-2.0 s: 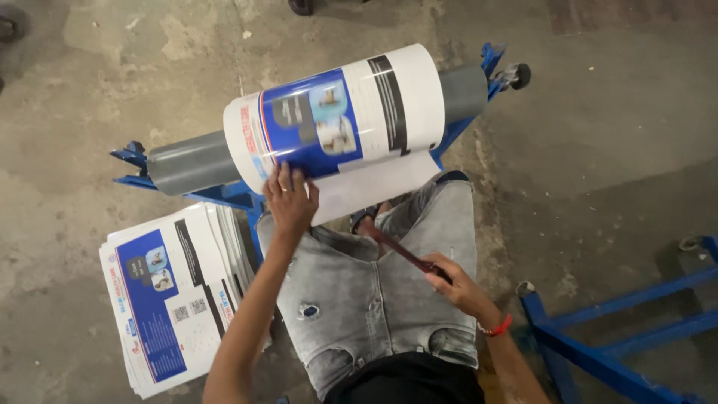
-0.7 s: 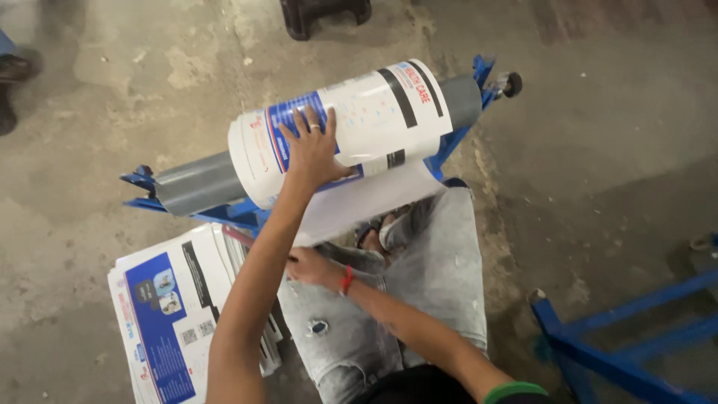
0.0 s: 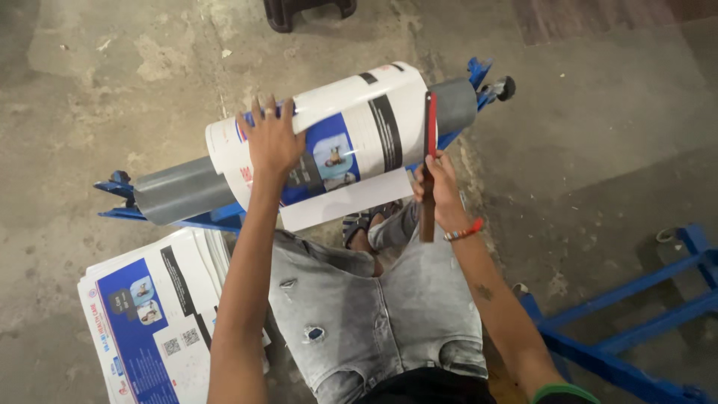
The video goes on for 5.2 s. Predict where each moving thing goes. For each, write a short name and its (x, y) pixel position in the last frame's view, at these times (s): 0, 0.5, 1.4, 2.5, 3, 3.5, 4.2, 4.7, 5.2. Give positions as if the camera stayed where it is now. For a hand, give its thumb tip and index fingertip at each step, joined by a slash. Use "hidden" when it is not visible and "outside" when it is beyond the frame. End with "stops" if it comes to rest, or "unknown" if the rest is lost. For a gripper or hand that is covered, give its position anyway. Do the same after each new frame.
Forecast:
red blade knife with wooden handle: (430, 163) (431, 144) (434, 151) (357, 223) (395, 184) (409, 165) (425, 155) (388, 179) (384, 196)
roll of printed sheets on grey pipe: (321, 141) (326, 145) (326, 146) (327, 143) (323, 149) (327, 139) (330, 149) (328, 142) (336, 139)
left hand: (304, 127)/(288, 96) (315, 137)/(298, 105) (292, 121)/(289, 103) (326, 171)/(302, 131) (300, 148)/(288, 117) (310, 131)/(297, 100) (312, 141)/(301, 111) (320, 134)/(301, 102) (333, 153)/(314, 125)
right hand: (429, 156)/(427, 158) (433, 135)/(430, 140) (433, 141)/(431, 146) (350, 188)/(351, 196) (404, 155)/(396, 171) (405, 160)/(402, 170) (422, 139)/(422, 146) (382, 155)/(380, 165) (388, 158)/(386, 167)

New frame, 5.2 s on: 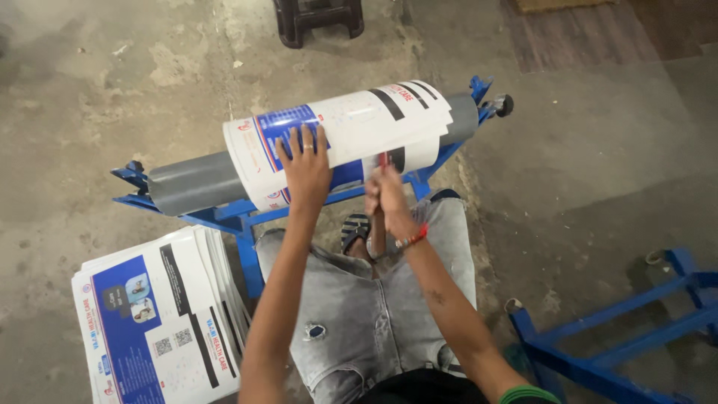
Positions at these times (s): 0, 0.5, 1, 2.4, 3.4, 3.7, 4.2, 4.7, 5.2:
red blade knife with wooden handle: (380, 202) (414, 163) (403, 194) (362, 201) (412, 170) (366, 198) (404, 352) (415, 334) (415, 334)
roll of printed sheets on grey pipe: (335, 146) (329, 154) (329, 150) (324, 142) (315, 155) (322, 152) (323, 165) (319, 189) (319, 189)
bunch of printed health care sheets: hidden hidden hidden hidden hidden hidden (318, 148) (329, 201) (354, 208)
left hand: (332, 159)/(315, 131) (310, 152)/(305, 126) (314, 149)/(298, 122) (321, 162)/(302, 128) (300, 153)/(289, 125) (302, 160)/(296, 132) (294, 176)/(295, 151) (311, 252)/(315, 223) (246, 286)/(216, 274)
right hand: (384, 165)/(382, 174) (411, 151)/(406, 155) (395, 171)/(394, 182) (364, 170)/(361, 177) (412, 155)/(409, 163) (365, 175)/(366, 182) (420, 345)/(404, 333) (433, 156)/(417, 164) (452, 263)/(442, 245)

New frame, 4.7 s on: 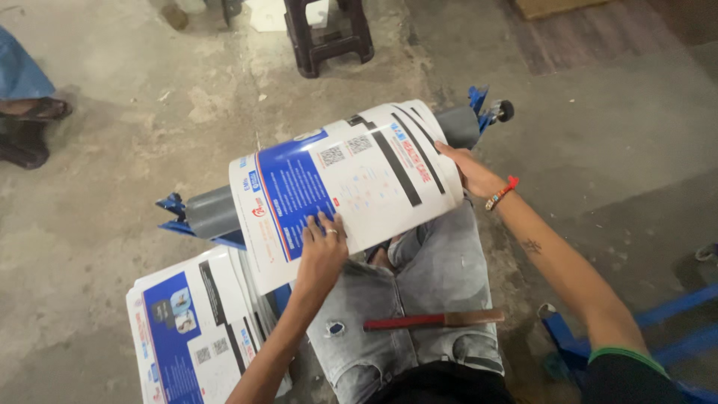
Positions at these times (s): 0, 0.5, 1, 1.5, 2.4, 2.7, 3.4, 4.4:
bunch of printed health care sheets: (346, 193) (368, 198) (356, 198) (316, 260) (237, 196) (326, 193) (346, 176) (432, 162)
left hand: (330, 239)/(333, 212) (273, 271)/(247, 262) (222, 302)/(274, 254) (236, 341)/(261, 336) (219, 330)/(204, 300) (328, 243)/(338, 221) (368, 246)/(366, 238) (355, 117)/(311, 90)
right hand: (441, 146)/(428, 156) (465, 247)/(456, 231) (469, 224)/(459, 229) (393, 399)/(389, 402) (366, 63)/(385, 31) (367, 227)/(309, 226) (347, 160)/(308, 132) (480, 204)/(480, 192)

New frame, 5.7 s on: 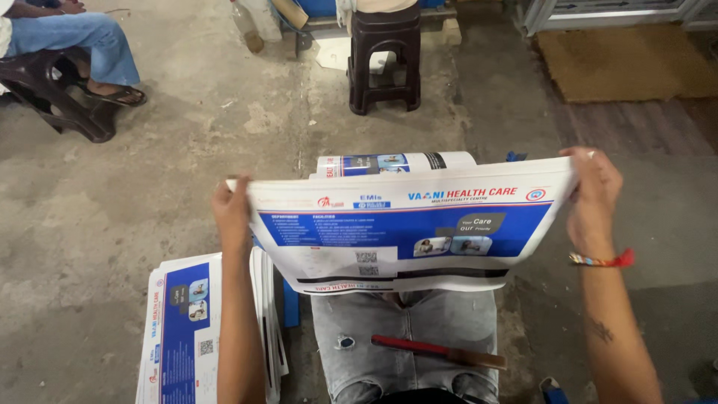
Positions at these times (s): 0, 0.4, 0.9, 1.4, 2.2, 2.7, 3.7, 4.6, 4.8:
red blade knife with wooden handle: (439, 351) (439, 351) (439, 351) (439, 351) (439, 351) (439, 351) (470, 323) (472, 267) (473, 234)
roll of printed sheets on grey pipe: (393, 168) (393, 168) (393, 168) (393, 168) (393, 168) (393, 168) (391, 172) (411, 175) (406, 178)
bunch of printed health care sheets: (404, 230) (406, 229) (405, 228) (249, 249) (211, 332) (212, 327) (239, 295) stops
left hand: (245, 176)/(249, 186) (252, 188)/(258, 181) (305, 260)/(296, 246) (223, 345)/(211, 349) (201, 399)/outside (199, 400)/outside (372, 165)/(359, 153) (390, 148)/(375, 137) (389, 159)/(375, 153)
right hand: (576, 160)/(565, 165) (557, 159)/(551, 151) (497, 250)/(501, 239) (312, 228)/(317, 200) (246, 271)/(247, 268) (450, 295)/(450, 290) (470, 327)/(468, 327) (480, 260)/(469, 258) (483, 233)/(467, 225)

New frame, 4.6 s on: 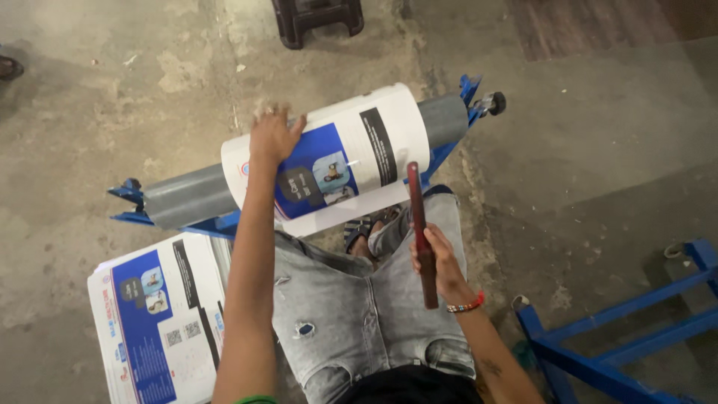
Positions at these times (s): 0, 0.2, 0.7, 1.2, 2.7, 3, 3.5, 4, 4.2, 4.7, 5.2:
red blade knife with wooden handle: (422, 236) (419, 198) (397, 163) (295, 277) (358, 206) (279, 271) (424, 171) (314, 252) (299, 249) (392, 205) (321, 241)
roll of printed sheets on grey pipe: (326, 155) (323, 161) (322, 151) (320, 149) (325, 148) (322, 151) (321, 155) (320, 151) (321, 149) (317, 149) (317, 144)
left hand: (307, 112)/(287, 100) (309, 126)/(294, 119) (318, 145)/(288, 122) (297, 126)/(294, 110) (338, 162)/(302, 119) (316, 164)/(309, 126) (288, 140)/(290, 114) (315, 184)/(315, 147) (338, 195)/(321, 156) (286, 133)/(287, 111) (309, 177)/(307, 138)
right hand: (427, 231)/(416, 229) (426, 199)/(410, 190) (408, 154)/(393, 160) (283, 259)/(280, 280) (358, 192)/(360, 177) (282, 277)/(278, 267) (423, 169)/(415, 175) (295, 234)/(295, 228) (287, 244)/(287, 239) (387, 200)/(382, 203) (304, 231)/(298, 213)

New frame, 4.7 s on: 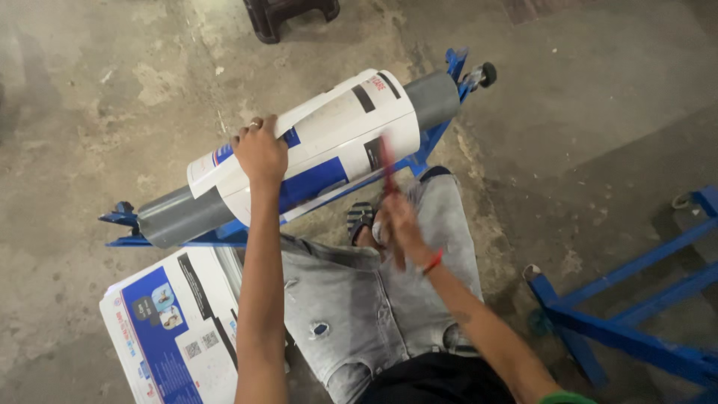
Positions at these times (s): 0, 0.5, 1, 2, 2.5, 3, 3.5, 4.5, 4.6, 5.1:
red blade knife with wooden handle: (393, 200) (325, 245) (392, 205) (354, 216) (409, 159) (311, 241) (395, 172) (387, 167) (413, 161) (355, 201)
left hand: (275, 140)/(273, 118) (304, 183)/(297, 144) (293, 161)/(293, 132) (324, 169)/(292, 134) (291, 149)/(281, 125) (304, 163)/(291, 135) (283, 148)/(275, 129) (290, 150)/(270, 122) (292, 150)/(272, 123) (299, 163)/(287, 131)
right hand: (386, 196)/(382, 200) (306, 237)/(298, 219) (383, 183)/(380, 195) (348, 193)/(342, 205) (407, 151)/(401, 162) (291, 214)/(289, 225) (392, 167)/(388, 178) (383, 164)/(380, 174) (407, 153)/(400, 162) (351, 182)/(348, 192)

